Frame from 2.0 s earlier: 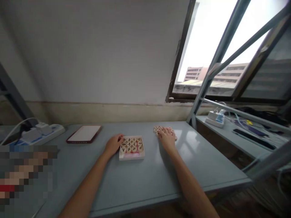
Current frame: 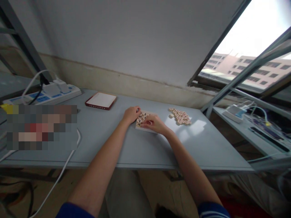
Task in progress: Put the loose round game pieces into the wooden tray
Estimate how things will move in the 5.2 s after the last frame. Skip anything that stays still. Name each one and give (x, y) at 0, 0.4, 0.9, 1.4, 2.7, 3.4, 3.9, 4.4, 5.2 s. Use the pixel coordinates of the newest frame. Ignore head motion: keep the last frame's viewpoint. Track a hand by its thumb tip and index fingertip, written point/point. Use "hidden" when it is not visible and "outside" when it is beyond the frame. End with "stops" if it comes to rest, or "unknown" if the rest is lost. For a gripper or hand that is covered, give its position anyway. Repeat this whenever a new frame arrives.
round wooden game piece: hidden hidden (170, 113) (170, 115) (148, 126) (148, 126) (148, 127) (148, 129) (150, 133)
right hand: (142, 125)/(143, 126) (142, 124)/(141, 124) (170, 117)/(167, 112) (164, 112)/(164, 107) (148, 126)/(146, 123) (149, 127)/(147, 126) (148, 130)/(149, 129) (147, 133)/(148, 130) (148, 128)/(148, 129)

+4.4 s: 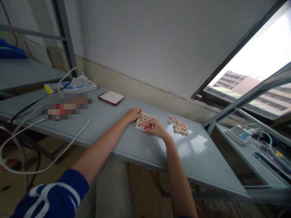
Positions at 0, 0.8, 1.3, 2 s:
right hand: (143, 131)/(145, 129) (145, 127)/(145, 128) (144, 128)/(144, 129) (150, 138)/(146, 131)

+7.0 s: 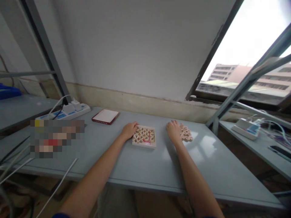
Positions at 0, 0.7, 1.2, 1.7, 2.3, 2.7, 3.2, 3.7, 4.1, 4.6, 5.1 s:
round wooden game piece: (169, 127) (159, 124) (146, 139) (148, 139) (147, 142) (147, 142) (147, 142) (147, 142) hidden hidden hidden
round wooden game piece: hidden hidden hidden hidden hidden (170, 130) (171, 129) (161, 126) (151, 143) (152, 143) (154, 145)
right hand: (169, 125)/(169, 125) (159, 126)/(159, 123) (150, 143)/(146, 136) (148, 139)/(147, 138) (150, 134)/(152, 140) (147, 136)/(150, 143) (172, 122)/(174, 119) (161, 127)/(161, 123) (153, 146)/(149, 142) (152, 144)/(151, 143) (153, 133)/(151, 133)

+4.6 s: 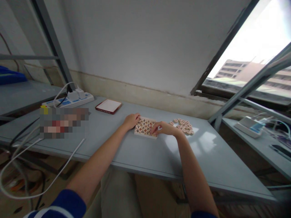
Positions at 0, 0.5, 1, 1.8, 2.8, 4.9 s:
round wooden game piece: hidden hidden hidden (177, 121) (172, 122) (152, 123)
right hand: (153, 134)/(152, 134) (154, 125)/(153, 124) (155, 122)/(154, 123) (157, 116)/(159, 116) (174, 121)/(172, 122) (151, 124)/(149, 117)

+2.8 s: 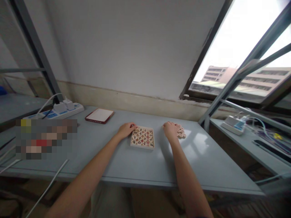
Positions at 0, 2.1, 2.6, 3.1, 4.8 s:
round wooden game piece: (165, 127) (144, 130) hidden hidden hidden
right hand: (166, 126)/(165, 127) (144, 131)/(142, 123) unknown

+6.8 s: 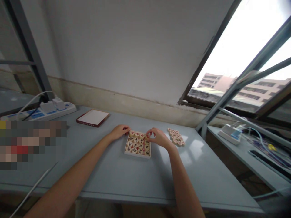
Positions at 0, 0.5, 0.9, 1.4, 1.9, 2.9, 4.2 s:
square wooden tray: (138, 145) (138, 145) (138, 145) (138, 145) (138, 145) (138, 145) (137, 136)
round wooden game piece: (169, 130) (168, 130) (166, 130) (145, 127) (132, 136) (133, 135) hidden
right hand: (148, 139)/(147, 135) (159, 132)/(159, 125) (167, 132)/(167, 128) (145, 129)/(146, 126) (133, 140)/(132, 134) (134, 140)/(132, 135) (138, 145)/(137, 127)

